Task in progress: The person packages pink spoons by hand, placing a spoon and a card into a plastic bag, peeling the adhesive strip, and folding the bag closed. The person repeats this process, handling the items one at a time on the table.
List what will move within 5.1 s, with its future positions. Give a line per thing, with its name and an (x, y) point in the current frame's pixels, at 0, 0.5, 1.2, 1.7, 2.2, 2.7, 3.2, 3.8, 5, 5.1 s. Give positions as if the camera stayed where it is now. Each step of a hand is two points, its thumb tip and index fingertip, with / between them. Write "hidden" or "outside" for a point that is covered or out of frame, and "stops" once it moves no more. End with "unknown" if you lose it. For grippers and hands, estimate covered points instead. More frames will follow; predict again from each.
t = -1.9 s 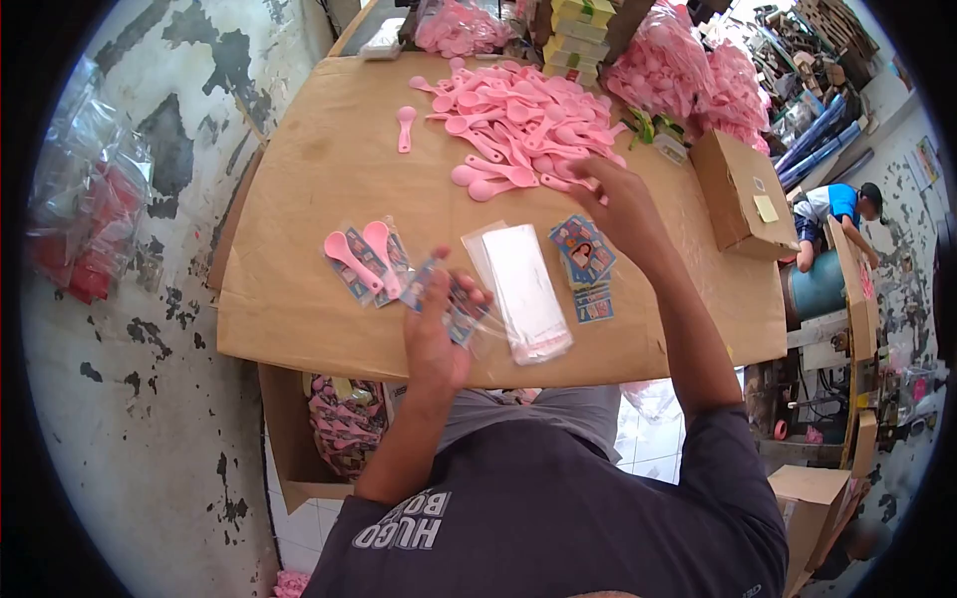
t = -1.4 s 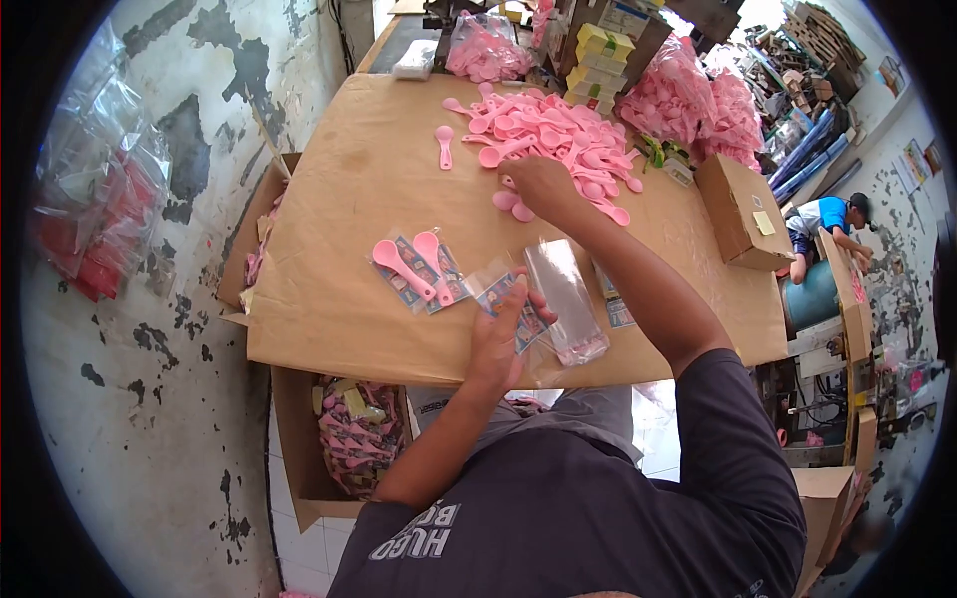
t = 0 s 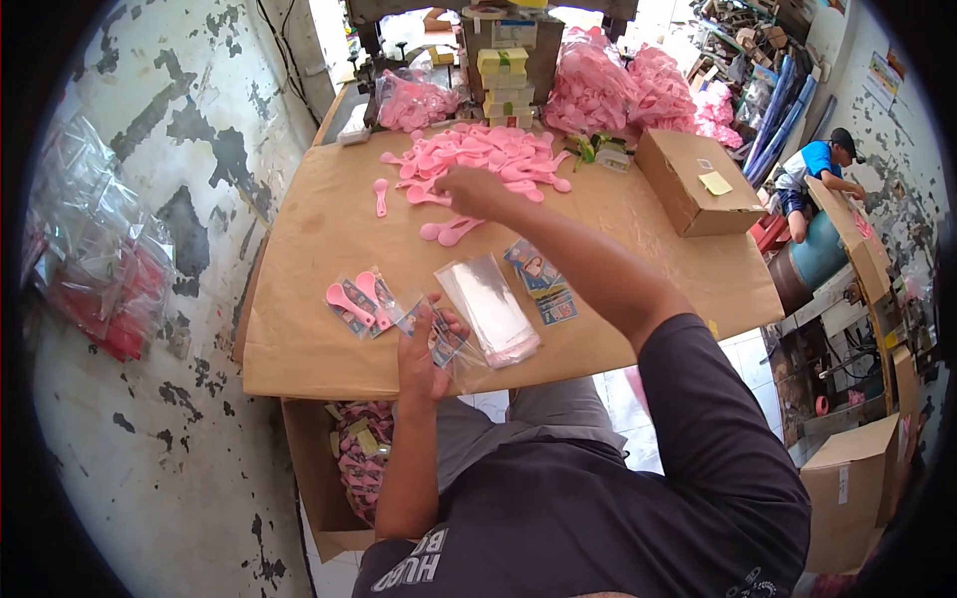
pink plastic spoon: hidden (603, 210) (525, 301) (502, 279) (514, 286) (542, 295) hidden hidden (540, 310) (537, 312)
blue illustrated card: (434, 332) (430, 337) (453, 274) (508, 287) (522, 296) (543, 310) (542, 329) (537, 344) (542, 323) (538, 328)
clear plastic bag: (441, 338) (440, 344) (460, 277) (516, 299) (532, 310) (542, 301) (543, 315) (537, 334) stops
left hand: (420, 304)/(436, 291) (413, 307)/(428, 295) (418, 250)/(433, 229) (487, 250)/(510, 239) (507, 248)/(533, 241) (545, 286)/(538, 262) (545, 312)/(533, 269) (543, 321)/(528, 288) (541, 300)/(537, 290) (534, 303)/(532, 293)
right hand: (452, 196)/(445, 189) (631, 193)/(634, 190) (573, 296)/(570, 292) (538, 304)/(557, 281) (576, 296)/(567, 271) (556, 299)/(560, 263) (558, 273)/(559, 250) (644, 228)/(640, 225) (570, 304)/(559, 294) (560, 307)/(552, 299)

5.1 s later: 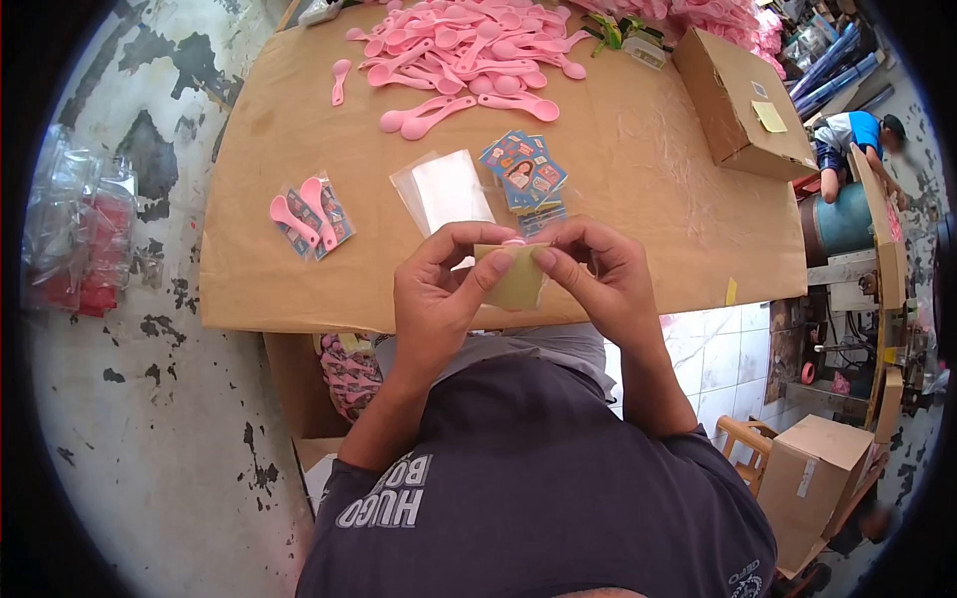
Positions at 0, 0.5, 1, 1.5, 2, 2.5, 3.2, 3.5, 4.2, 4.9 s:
pink plastic spoon: (511, 251) (510, 258) (508, 265) (304, 188) stops
blue illustrated card: (510, 277) (523, 296) (513, 280) (310, 197) stops
clear plastic bag: (510, 275) (524, 291) (513, 279) (310, 194) stops
blue illustrated card: hidden hidden hidden (514, 167) (514, 167) (523, 172) (514, 222) (498, 222) (442, 231) (462, 250)
clear plastic bag: hidden hidden (445, 220) (445, 220) (434, 221) (421, 230) (391, 229) (429, 226) (436, 226) (478, 261)
left hand: (502, 249)/(503, 231) (471, 268)/(482, 256) (501, 274)/(497, 245) (292, 226)/(282, 199) (438, 251)/(451, 258) (431, 244)/(434, 225) (396, 213)/(406, 201) (437, 212)/(443, 188) (463, 230)/(466, 196) (448, 210)/(443, 145)
right hand: (543, 254)/(533, 237) (554, 243)/(538, 240) (535, 266)/(544, 219) (476, 273)/(476, 240) (491, 259)/(488, 251) (536, 170)/(563, 152) (538, 223)/(531, 223) (514, 235)/(508, 231) (492, 240)/(499, 231) (492, 262)/(502, 265)

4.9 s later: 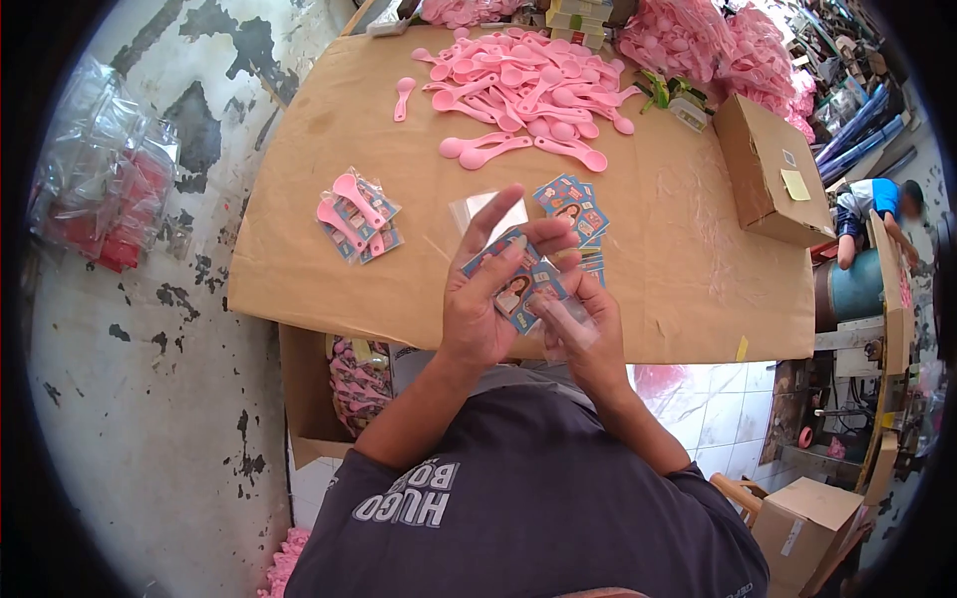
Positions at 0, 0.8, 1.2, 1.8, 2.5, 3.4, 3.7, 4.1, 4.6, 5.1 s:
pink plastic spoon: (493, 151) (493, 151) (487, 150) (538, 149) (481, 278) (451, 270) (527, 281) (518, 276) (522, 296) (541, 305)
blue illustrated card: (516, 281) (370, 255) (376, 270) (361, 260) (446, 249) (462, 274) (531, 284) (517, 317) (513, 328) (535, 332)
clear plastic bag: (531, 293) (385, 265) (380, 277) (373, 267) (460, 263) (477, 299) (563, 300) (519, 294) (516, 303) (536, 315)
left hand: (513, 243)/(513, 183) (351, 228)/(366, 207) (361, 242)/(375, 217) (348, 234)/(360, 210) (419, 222)/(450, 198) (427, 228)/(481, 215) (461, 239)/(506, 224) (521, 270)/(525, 238) (524, 294)/(509, 230) (545, 307)/(532, 241)
right hand: (540, 296)/(547, 300) (566, 185)/(567, 176) (509, 140)/(498, 131) (553, 172)/(548, 157) (531, 307)/(522, 280) (542, 288)/(522, 263) (535, 299)/(527, 275) (531, 297)/(558, 226) (537, 250)/(537, 228) (599, 225)/(602, 214)

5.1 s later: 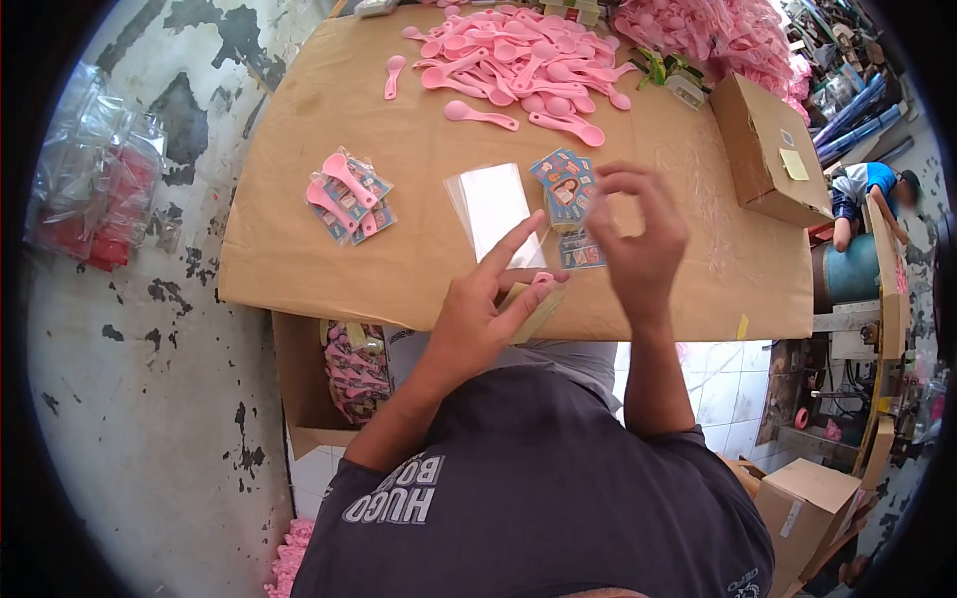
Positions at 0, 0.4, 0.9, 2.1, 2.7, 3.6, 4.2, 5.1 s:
pink plastic spoon: (541, 281) (517, 257) (529, 254) (443, 228) (392, 174) stops
blue illustrated card: (535, 309) (513, 297) (526, 283) (438, 234) (395, 180) stops
clear plastic bag: (537, 292) (518, 282) (526, 279) (438, 231) (395, 176) stops
blue illustrated card: hidden hidden hidden (570, 184) (570, 184) (570, 184) (570, 184) (589, 171)
clear plastic bag: hidden hidden hidden (494, 231) (498, 234) (504, 239) (505, 252) (499, 245)
left hand: (546, 283)/(531, 215) (512, 255)/(516, 232) (507, 248)/(516, 231) (443, 240)/(436, 201) (432, 233)/(447, 235) (507, 286)/(508, 270) (503, 254)/(510, 244) (497, 258)/(498, 250)
right hand: (601, 198)/(604, 186) (639, 241)/(642, 234) (558, 242)/(550, 235) (543, 259)/(544, 216) (533, 255)/(537, 251) (537, 253)/(542, 254) (567, 251)/(574, 229) (600, 184)/(610, 184)

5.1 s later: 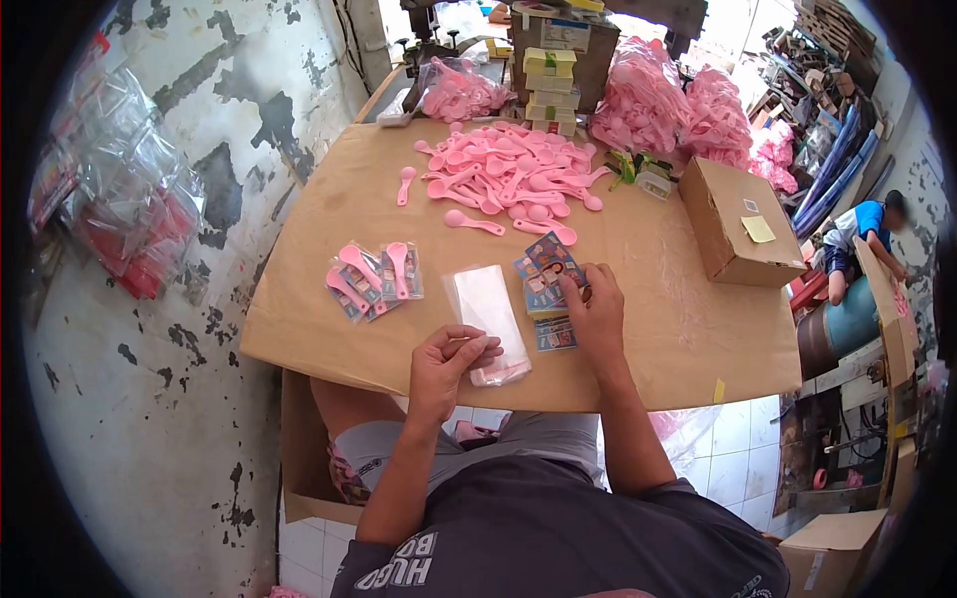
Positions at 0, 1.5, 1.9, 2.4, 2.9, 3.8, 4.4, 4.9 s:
blue illustrated card: (556, 265) (537, 317) (528, 322) (507, 326) (497, 326) (449, 320) (421, 333) (425, 330)
clear plastic bag: (476, 321) (454, 295) (481, 294) (484, 311) (468, 306) (438, 316) (414, 332) (418, 330)
pink plastic spoon: (547, 229) (547, 229) (547, 229) (547, 229) (547, 229) (547, 229) (539, 229) (558, 248)
left hand: (478, 336)/(479, 331) (472, 294)/(481, 281) (483, 289)/(499, 276) (505, 311)/(518, 298) (514, 328)/(514, 295) (445, 294)/(455, 267) (403, 298)/(418, 287) (413, 300)/(431, 292)
right hand: (565, 274)/(574, 274) (550, 322)/(546, 325) (541, 324)/(535, 327) (530, 325)/(529, 323) (519, 331)/(518, 324) (495, 343)/(508, 313) (532, 202)/(533, 194) (546, 221)/(546, 208)

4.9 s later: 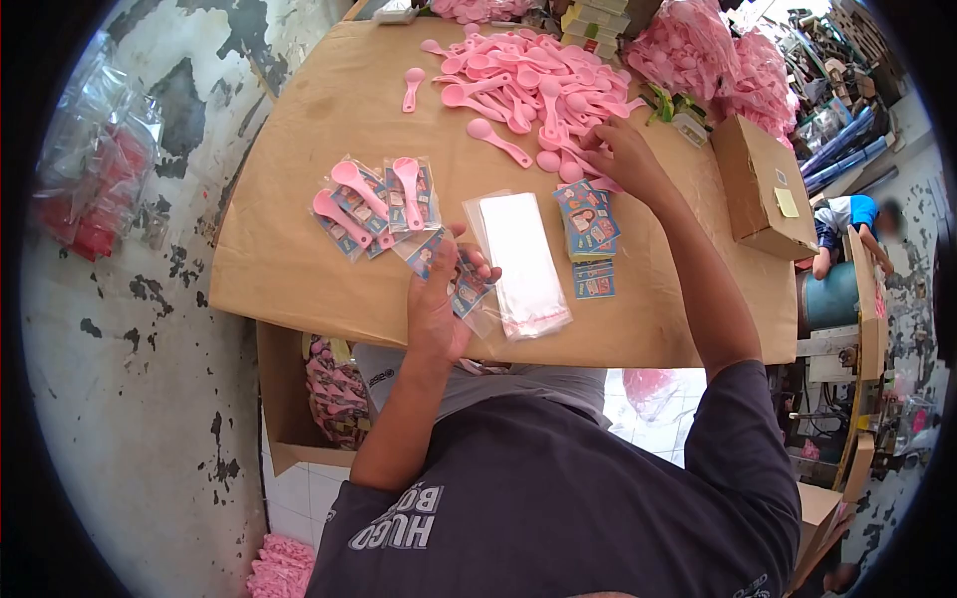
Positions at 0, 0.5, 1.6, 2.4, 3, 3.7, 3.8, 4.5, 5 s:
pink plastic spoon: hidden hidden (582, 135) (522, 286) (488, 267) (587, 287) (570, 284) hidden hidden
blue illustrated card: (452, 274) (451, 276) (444, 279) (489, 263) (491, 282) (559, 315) (558, 320) (557, 337) (564, 335)
clear plastic bag: (456, 281) (455, 281) (447, 283) (504, 278) (505, 299) (587, 308) (567, 295) (560, 314) (570, 321)
left hand: (442, 238)/(460, 225) (442, 241)/(461, 226) (429, 248)/(448, 227) (462, 229)/(490, 203) (481, 239)/(505, 224) (499, 242)/(538, 227) (534, 266)/(554, 239) (566, 304)/(558, 248) (577, 321)/(578, 263)
right hand: (587, 149)/(588, 134) (591, 149)/(590, 144) (600, 156)/(593, 152) (567, 327)/(559, 293) (551, 349)/(556, 327) (575, 318)/(585, 276) (572, 306)/(595, 237) (583, 268)/(590, 245) (618, 261)/(623, 252)

